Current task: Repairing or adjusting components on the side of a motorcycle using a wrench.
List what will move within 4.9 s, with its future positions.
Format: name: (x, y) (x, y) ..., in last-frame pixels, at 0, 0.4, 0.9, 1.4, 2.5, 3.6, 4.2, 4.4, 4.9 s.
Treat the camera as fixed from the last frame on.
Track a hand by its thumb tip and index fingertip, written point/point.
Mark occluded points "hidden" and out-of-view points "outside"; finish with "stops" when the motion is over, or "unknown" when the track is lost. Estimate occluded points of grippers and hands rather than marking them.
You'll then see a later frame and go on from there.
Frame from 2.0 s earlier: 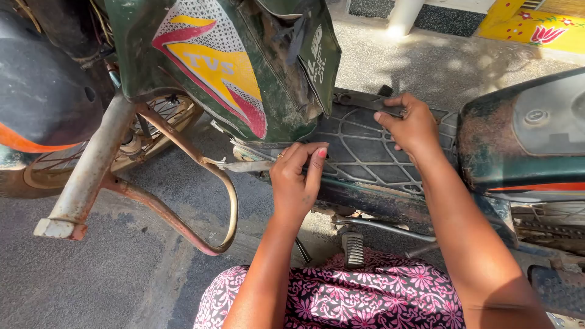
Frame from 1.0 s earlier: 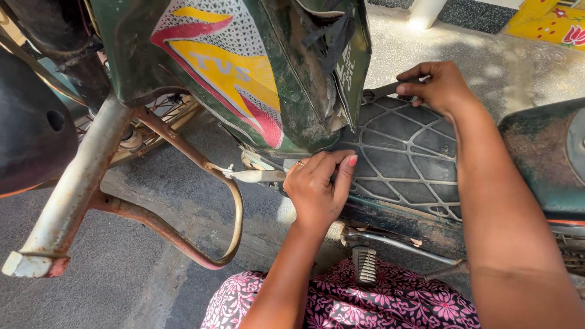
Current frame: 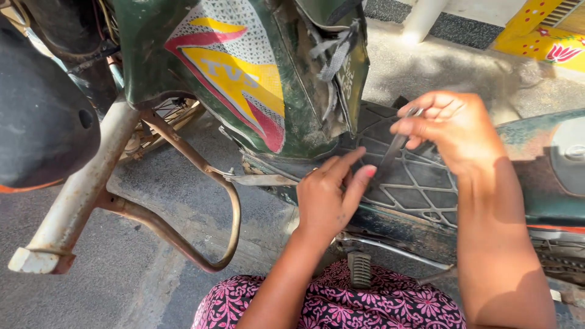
dark flat metal wrench: (395, 148) (376, 142) (371, 115) (374, 115) (376, 100) (383, 72) (384, 83) (385, 87) (387, 96)
left hand: (372, 169)/(362, 152) (379, 177)/(366, 180) (349, 161)/(343, 149) (347, 159)/(343, 147) (347, 158)/(342, 148) (353, 157)/(342, 147) (355, 163)/(342, 150) (354, 164)/(342, 152) (352, 168)/(342, 157)
right hand: (408, 121)/(409, 108) (370, 162)/(380, 148) (380, 120)/(381, 117) (375, 131)/(383, 116) (384, 105)/(379, 91) (387, 63)/(391, 72) (371, 46)/(370, 52) (375, 35)/(373, 42) (418, 68)/(411, 67)

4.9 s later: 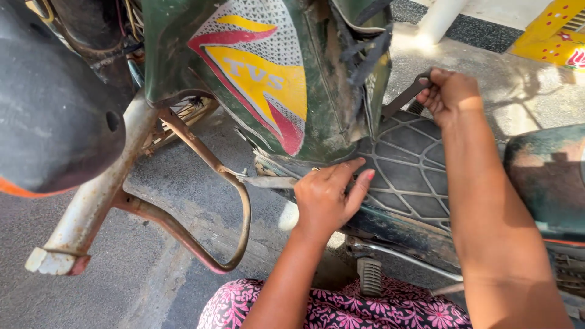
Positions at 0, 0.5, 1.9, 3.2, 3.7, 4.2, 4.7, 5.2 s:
dark flat metal wrench: (402, 99) (399, 97) (389, 93) (400, 122) (398, 119) (397, 125) (401, 132) (398, 132)
left hand: (370, 172)/(360, 160) (369, 173)/(361, 162) (371, 175)/(362, 165) (368, 182)/(362, 176) stops
right hand: (437, 70)/(429, 70) (438, 81)/(433, 76) (408, 75)/(409, 72) (442, 124)/(440, 119) (438, 124)/(435, 120) (431, 137)/(431, 138) (411, 150)/(424, 136) (404, 153)/(423, 140)

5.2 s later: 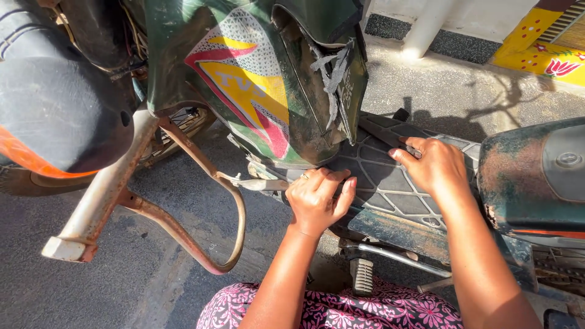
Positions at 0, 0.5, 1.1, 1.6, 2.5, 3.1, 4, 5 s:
dark flat metal wrench: (384, 134) (383, 139) (385, 128) (390, 122) (397, 113) (389, 117) (394, 134) (390, 110)
right hand: (390, 153)/(408, 141) (388, 161)/(404, 145) (400, 146)/(408, 130) (369, 77)/(371, 70) (440, 97)/(435, 87) (428, 114)/(427, 104) (407, 155)/(415, 137) (407, 109)/(412, 92)

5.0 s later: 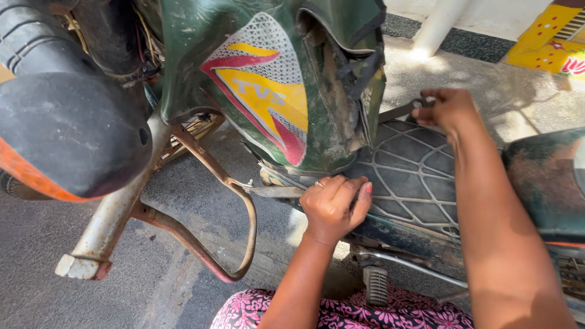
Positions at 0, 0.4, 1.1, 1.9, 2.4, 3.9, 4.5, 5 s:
dark flat metal wrench: (399, 111) (404, 108) (417, 101) (405, 138) (397, 148) (412, 117) (415, 113) (406, 136)
right hand: (417, 111)/(422, 93) (370, 61)/(367, 59) (449, 94)/(449, 84) (413, 154)/(418, 140) (399, 168)/(409, 150) (424, 127)/(421, 116) (450, 110)/(450, 103) (432, 152)/(434, 136)

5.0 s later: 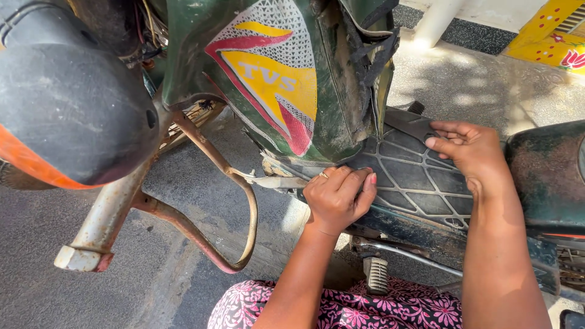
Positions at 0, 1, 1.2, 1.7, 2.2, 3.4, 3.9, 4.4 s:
dark flat metal wrench: (407, 126) (408, 136) (410, 136) (407, 137) (398, 147) (405, 99) (403, 81) (401, 59)
right hand: (432, 142)/(435, 126) (418, 161)/(425, 135) (423, 160)/(426, 137) (425, 160)/(426, 142) (399, 166)/(408, 147) (423, 90)/(426, 82) (376, 46)/(373, 41) (408, 51)/(400, 37)

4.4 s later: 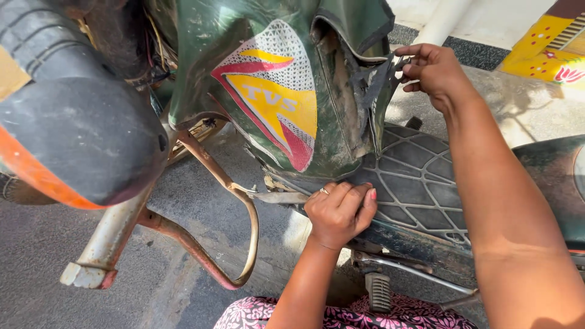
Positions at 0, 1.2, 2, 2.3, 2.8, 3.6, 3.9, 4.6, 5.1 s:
dark flat metal wrench: (399, 73) (421, 172) (398, 155) (394, 156) (410, 137) (417, 129) (419, 126) (404, 171) (409, 163)
right hand: (405, 66)/(397, 52) (435, 192)/(444, 168) (398, 178)/(421, 168) (396, 178)/(415, 172) (420, 156)/(434, 145) (378, 67)/(375, 48) (452, 109)/(453, 92) (436, 191)/(439, 163) (426, 194)/(433, 171)

